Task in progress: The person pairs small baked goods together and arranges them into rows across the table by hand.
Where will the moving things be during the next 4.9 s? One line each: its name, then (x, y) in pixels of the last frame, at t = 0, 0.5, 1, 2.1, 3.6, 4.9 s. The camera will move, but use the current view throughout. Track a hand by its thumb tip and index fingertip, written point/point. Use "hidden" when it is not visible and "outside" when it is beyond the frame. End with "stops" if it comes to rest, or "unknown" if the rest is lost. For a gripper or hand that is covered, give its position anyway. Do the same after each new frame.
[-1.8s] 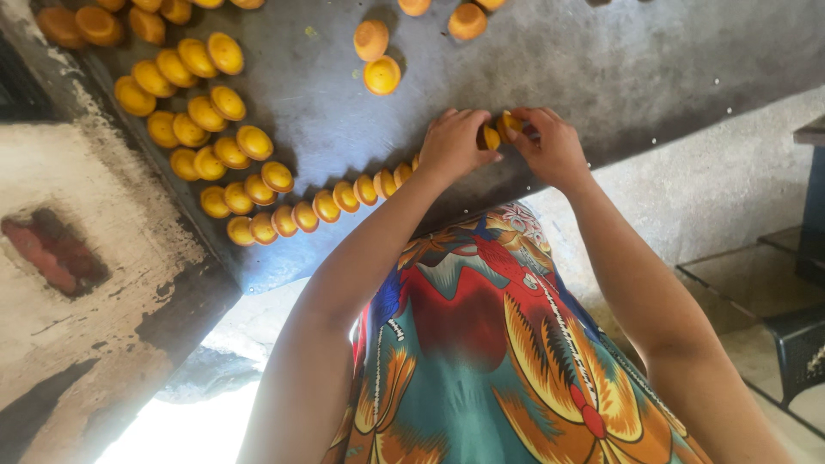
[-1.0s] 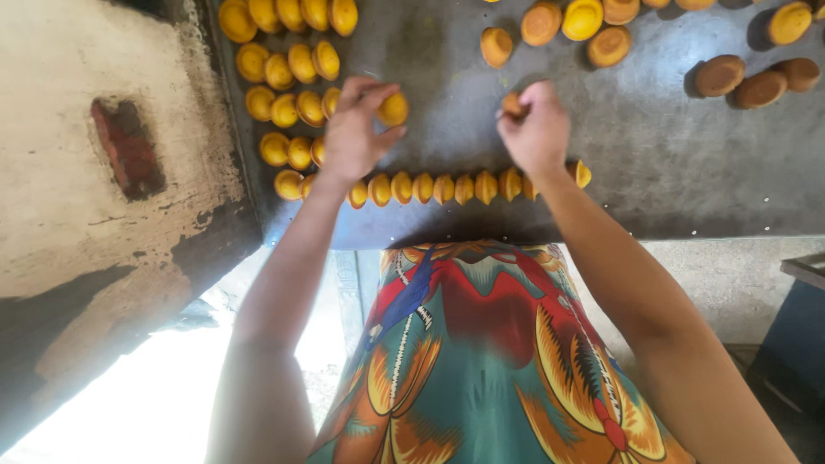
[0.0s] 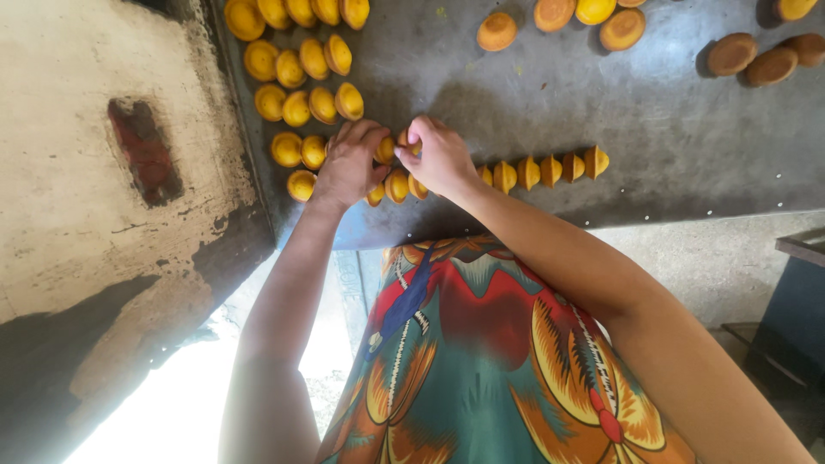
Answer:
small yellow cake: (496, 31) (496, 31) (483, 35) (414, 102) (424, 128) (424, 128)
small yellow cake: (554, 12) (554, 12) (554, 12) (535, 19) (440, 140) (440, 140)
left hand: (386, 172)/(387, 131) (401, 132)/(394, 94) (476, 66)/(490, 0) (434, 117)/(412, 75) outside (463, 124)/(462, 82)
right hand: (399, 149)/(416, 136) (536, 69)/(552, 74) (617, 87)/(623, 92) (528, 32)/(548, 11) outside (498, 126)/(513, 97)

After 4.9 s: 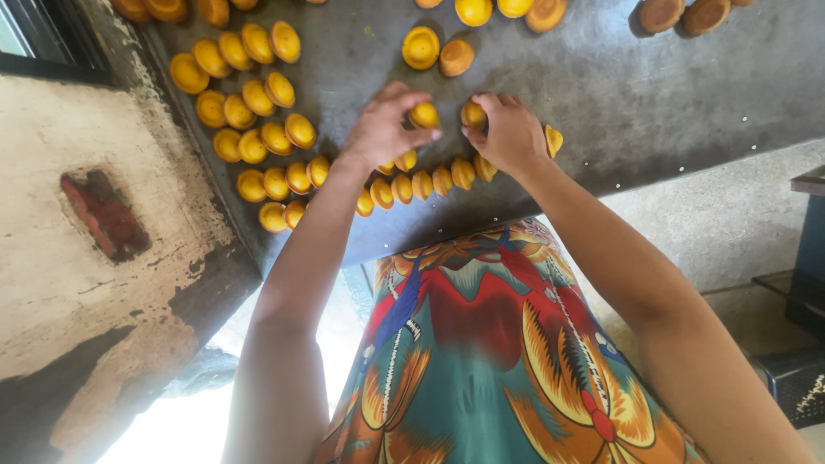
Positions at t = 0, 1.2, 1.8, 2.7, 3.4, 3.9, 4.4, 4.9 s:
small yellow cake: (424, 116) (429, 148) stops
small yellow cake: (473, 115) (449, 143) stops
small yellow cake: (420, 48) (453, 103) (468, 141) hidden (470, 133) stops
small yellow cake: (455, 57) (512, 83) (490, 123) stops
small yellow cake: hidden outside outside (499, 108) (511, 115) stops
small yellow cake: (545, 12) (545, 12) (545, 12) (537, 90) hidden hidden hidden hidden
small yellow cake: (473, 8) (473, 8) (473, 8) (473, 8) (472, 16) (488, 49) (473, 43) (322, 81)
small yellow cake: (514, 4) (514, 4) (514, 4) (514, 4) (507, 3) (591, 73) (582, 100) (485, 108)
small yellow cake: hidden hidden outside outside outside (501, 23) (529, 46) (529, 46)
left hand: (430, 134)/(422, 94) (456, 121)/(449, 82) (467, 148)/(465, 90) (507, 123)/(500, 87) (475, 46)/outside (498, 60)/(478, 30) (471, 34)/(471, 38) (337, 95)/(314, 60)
right hand: (466, 130)/(475, 99) (501, 90)/(520, 76) (503, 103)/(521, 80) (530, 104)/(545, 84) (501, 39)/(520, 1) (576, 82)/(600, 70) (576, 107)/(590, 97) (488, 109)/(497, 80)

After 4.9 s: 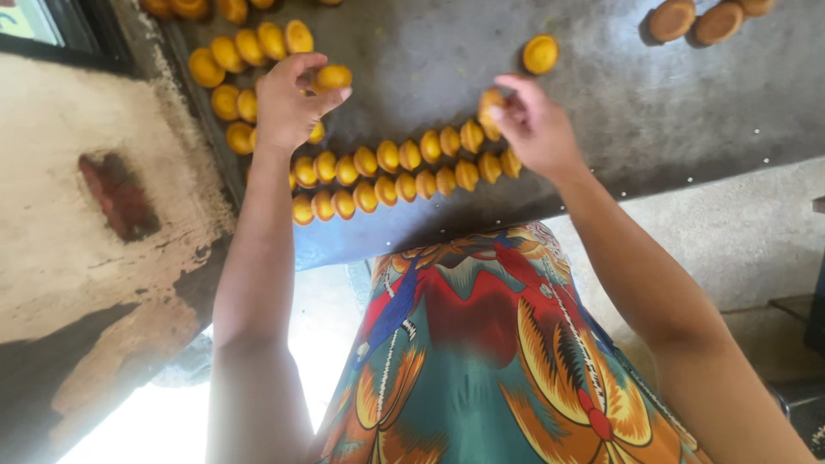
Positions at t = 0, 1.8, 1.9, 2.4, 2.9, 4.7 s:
small yellow cake: (331, 80) (336, 121) (336, 121) (336, 121) hidden hidden
small yellow cake: (491, 110) (355, 117) (355, 117) (355, 117) hidden hidden
small yellow cake: hidden (446, 19) (443, 28) (418, 86) (409, 97) hidden
small yellow cake: hidden hidden hidden outside (363, 91) hidden
left hand: (346, 93)/(324, 59) outside outside (343, 8)/outside (364, 107)/(354, 83) outside
right hand: (494, 111)/(503, 82) (448, 36)/(453, 2) (447, 43)/(450, 12) (418, 100)/(419, 70) (401, 108)/(411, 82) outside

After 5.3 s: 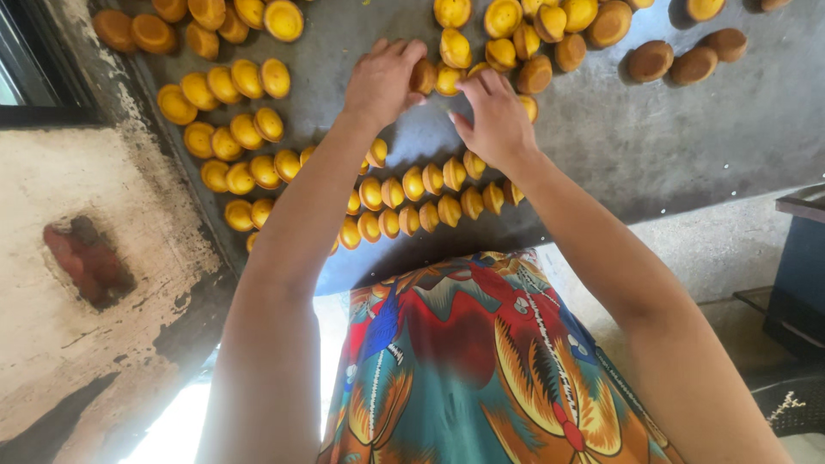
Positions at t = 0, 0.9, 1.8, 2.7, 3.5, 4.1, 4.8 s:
small yellow cake: (525, 108) (525, 108) (506, 103) (452, 130) (457, 136) hidden hidden
small yellow cake: (423, 76) (390, 130) hidden hidden hidden hidden hidden
small yellow cake: (449, 80) (447, 115) hidden hidden hidden hidden hidden
small yellow cake: hidden (475, 86) (475, 86) (432, 140) hidden hidden hidden
small yellow cake: hidden (490, 62) (490, 62) (490, 62) (478, 96) (480, 116) (430, 105)
small yellow cake: (534, 73) (534, 73) (534, 73) (534, 73) (522, 91) (504, 110) (453, 100)
left hand: (419, 103)/(417, 56) (402, 149)/(390, 115) (441, 120)/(446, 61) (432, 159)/(432, 116) (471, 110)/(462, 60) (470, 137)/(463, 79) (304, 48)/outside
right hand: (455, 117)/(459, 86) (439, 129)/(448, 105) (495, 105)/(511, 87) (445, 133)/(454, 118) (510, 94)/(523, 75) (507, 99)/(524, 85) (397, 36)/(397, 1)

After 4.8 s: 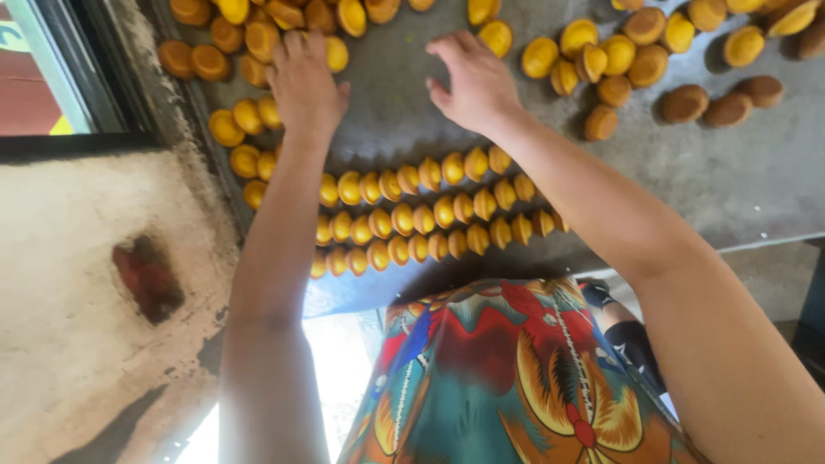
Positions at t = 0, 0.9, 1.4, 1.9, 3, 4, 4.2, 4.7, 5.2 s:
small yellow cake: (334, 54) (324, 158) (328, 154) (330, 138) hidden hidden hidden hidden hidden
small yellow cake: hidden (375, 140) (353, 150) (354, 138) hidden hidden hidden hidden hidden
small yellow cake: hidden hidden hidden (267, 29) (376, 155) hidden hidden hidden hidden
small yellow cake: hidden hidden hidden hidden (409, 120) (391, 150) stops
small yellow cake: hidden hidden hidden hidden (431, 39) (426, 42) (435, 51) (411, 137) (413, 143)
small yellow cake: (495, 39) (495, 39) (495, 39) (495, 39) (495, 39) (497, 44) (484, 74) (442, 127) (434, 139)
left hand: (343, 84)/(315, 34) (335, 171)/(314, 151) (336, 172)/(312, 142) (284, 48)/(250, 7) (381, 175)/(374, 148) (430, 83)/(412, 28) (446, 73)/(429, 34) (414, 164)/(411, 122) (392, 25)/outside
right hand: (435, 79)/(438, 48) (374, 156)/(379, 140) (348, 166)/(354, 139) (346, 10)/outside (407, 131)/(418, 108) (486, 49)/(518, 7) (470, 93)/(496, 55) (435, 138)/(448, 118) (476, 1)/outside

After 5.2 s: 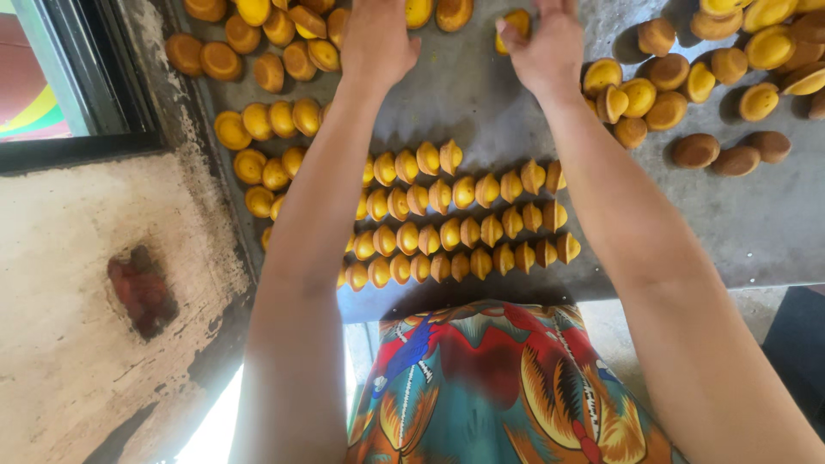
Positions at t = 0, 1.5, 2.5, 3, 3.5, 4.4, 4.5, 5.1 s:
small yellow cake: hidden (566, 105) (530, 151) (524, 132) (524, 132) (524, 132) (524, 132) hidden
small yellow cake: hidden (602, 94) (554, 142) (545, 122) (545, 122) (545, 122) (545, 122) hidden
small yellow cake: hidden hidden hidden hidden (421, 5) (365, 118) stops
small yellow cake: hidden hidden hidden hidden (503, 69) (396, 109) (391, 111) (386, 117)
small yellow cake: hidden hidden hidden hidden hidden outside outside (460, 22)
left hand: (418, 40)/outside (534, 126)/(564, 83) (511, 142)/(507, 95) (421, 3)/outside (426, 34)/outside (368, 147)/(373, 80) (368, 145)/(374, 79) (319, 71)/(295, 36)
right hand: (505, 25)/outside (569, 135)/(586, 110) (541, 124)/(571, 112) unknown

